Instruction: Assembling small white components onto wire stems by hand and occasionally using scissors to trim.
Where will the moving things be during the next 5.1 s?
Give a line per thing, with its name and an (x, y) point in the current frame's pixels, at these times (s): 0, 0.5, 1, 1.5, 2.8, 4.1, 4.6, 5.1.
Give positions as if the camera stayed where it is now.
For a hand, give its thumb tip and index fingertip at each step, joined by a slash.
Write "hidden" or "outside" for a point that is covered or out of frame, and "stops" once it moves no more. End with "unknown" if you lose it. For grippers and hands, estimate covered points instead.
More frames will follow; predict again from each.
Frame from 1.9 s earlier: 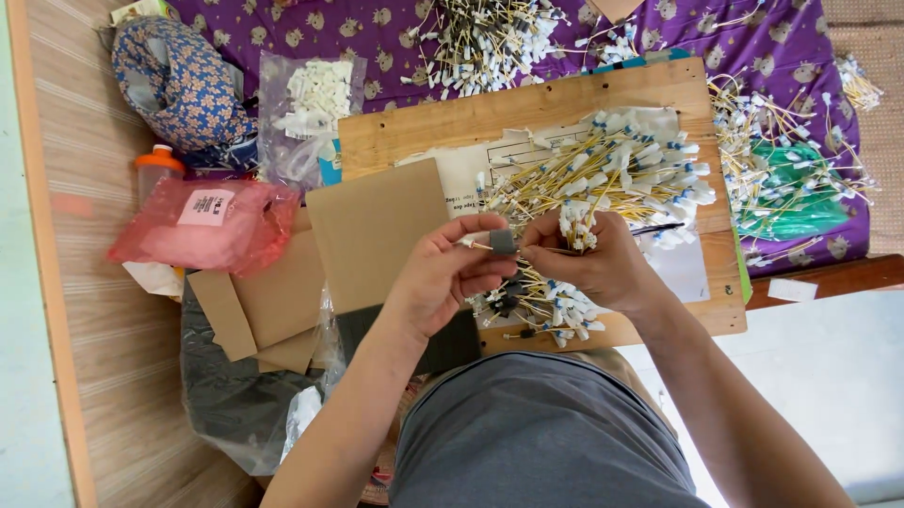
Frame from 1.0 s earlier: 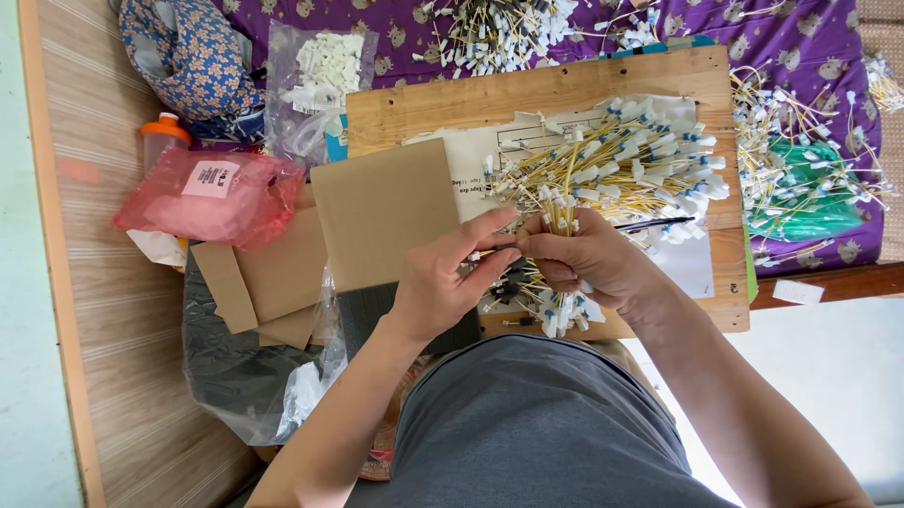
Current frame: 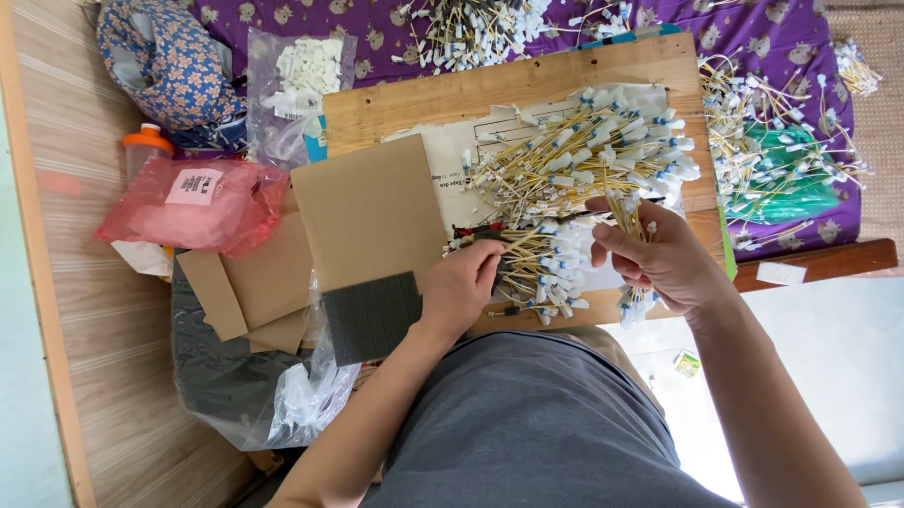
bunch of yellow wires with white connectors: (631, 247) (560, 251) (511, 219) (520, 218) (518, 216) (530, 212) (549, 217) (526, 233)
single yellow wire with white ends: hidden (505, 233) (470, 231) (476, 230) (476, 228) (470, 237) (466, 236) (465, 243)
small dark foam strip: hidden hidden hidden (406, 288) (483, 238) (479, 223) (482, 235) (473, 248)
left hand: (500, 254)/(502, 248) (486, 220)/(487, 212) (439, 240)/(443, 235) (405, 300)/(406, 275) (482, 244)/(476, 244) (444, 220)/(481, 220) (486, 240)/(479, 219) (455, 237)/(459, 213)
right hand: (595, 234)/(588, 206) (528, 258)/(527, 253) (489, 234)/(495, 223) (505, 233)/(507, 226) (496, 231)/(498, 225) (500, 232)/(503, 227) (496, 236)/(502, 227) (490, 252)/(488, 242)

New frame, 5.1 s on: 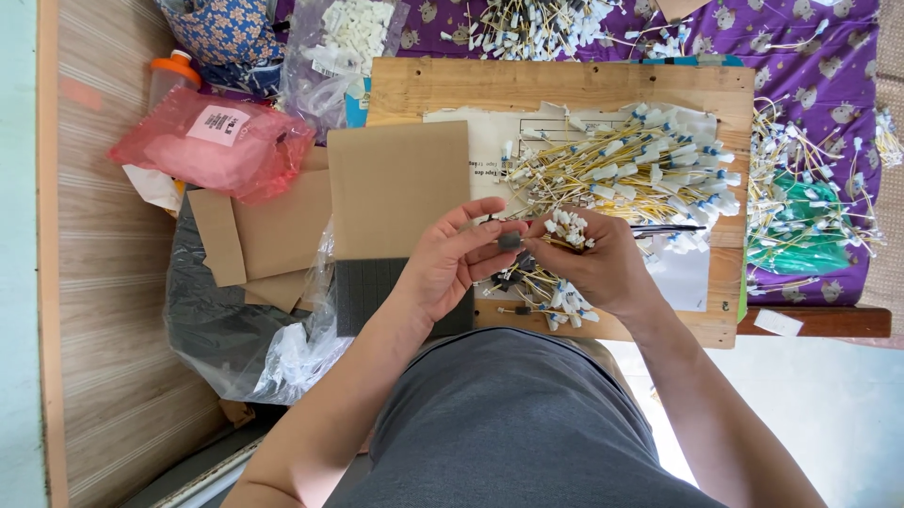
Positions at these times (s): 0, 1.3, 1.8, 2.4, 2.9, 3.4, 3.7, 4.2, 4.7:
bunch of yellow wires with white connectors: (568, 234) (564, 259) (553, 287) (618, 271) (568, 228) (533, 215) (548, 210) stops
single yellow wire with white ends: (503, 233) (499, 224) (456, 192) (545, 254) hidden hidden hidden hidden hidden
small dark foam strip: hidden hidden hidden hidden hidden hidden hidden (402, 281) (513, 239)
left hand: (495, 225)/(501, 202) (509, 247)/(506, 215) (475, 199)/(471, 193) (532, 253)/(535, 248) (494, 211)/(496, 213) (476, 223)/(480, 232) (414, 268)/(420, 241) (414, 291)/(400, 275) (505, 249)/(499, 253)
right hand: (527, 247)/(527, 237) (528, 244)/(521, 242) (554, 237)/(507, 263) (588, 262)/(557, 247) (524, 228)/(525, 222) (513, 234)/(515, 223) (522, 233)/(528, 218) stops

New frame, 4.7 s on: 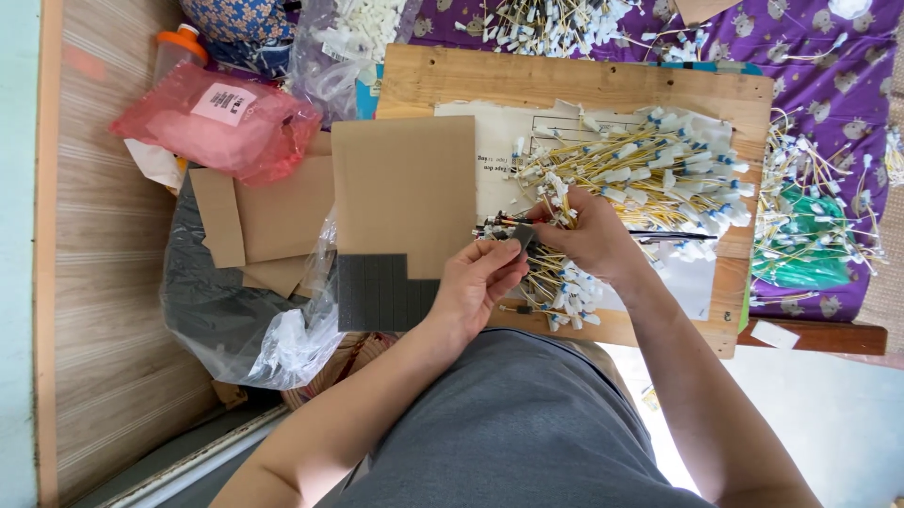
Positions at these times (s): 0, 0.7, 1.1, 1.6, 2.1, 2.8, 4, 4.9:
bunch of yellow wires with white connectors: (559, 207) (561, 206) (560, 204) (559, 206) (579, 195) (591, 218) (622, 227) (595, 243)
single yellow wire with white ends: (514, 223) (516, 223) (517, 222) (517, 219) (518, 224) (526, 235) (520, 225) (519, 252)
small dark foam strip: (523, 236) (526, 236) (524, 232) (523, 231) (527, 228) (531, 239) (538, 234) (535, 254)
left hand: (513, 245)/(507, 250) (520, 235)/(510, 249) (520, 234)/(510, 248) (526, 224)/(511, 244) (509, 234)/(517, 255) (511, 222)/(536, 221) (535, 249)/(534, 241) (534, 271)/(544, 199)
right hand: (537, 232)/(536, 221) (538, 234)/(535, 222) (539, 233)/(536, 221) (541, 234)/(536, 222) (545, 218)/(550, 213) (545, 237)/(551, 236) (563, 235)/(567, 237) (547, 260)/(548, 260)

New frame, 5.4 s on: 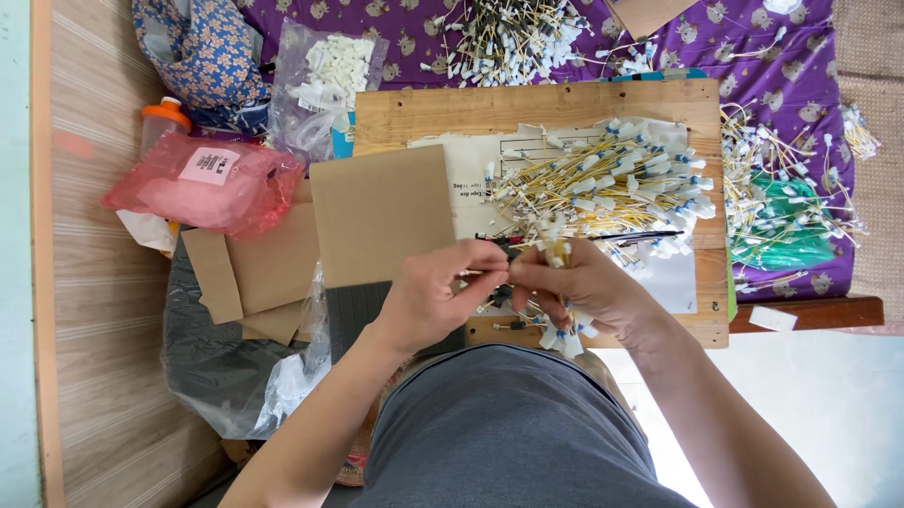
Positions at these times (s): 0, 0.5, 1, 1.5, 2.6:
bunch of yellow wires with white connectors: (559, 275) (626, 297) (638, 284) (634, 288) (775, 279)
pile of foam-wrapped yellow wires: (520, 296) (520, 296) (542, 292) (539, 293) (553, 288)
single yellow wire with white ends: (487, 274) (528, 250) hidden hidden hidden
left hand: (500, 276)/(511, 254) (521, 250)/(514, 244) (533, 321)/(557, 265) (526, 340)/(543, 260) (537, 319)/(533, 272)
right hand: (515, 271)/(512, 282) (602, 275)/(568, 277) (606, 260)/(592, 272) (603, 265)/(589, 275) (746, 243)/(727, 250)

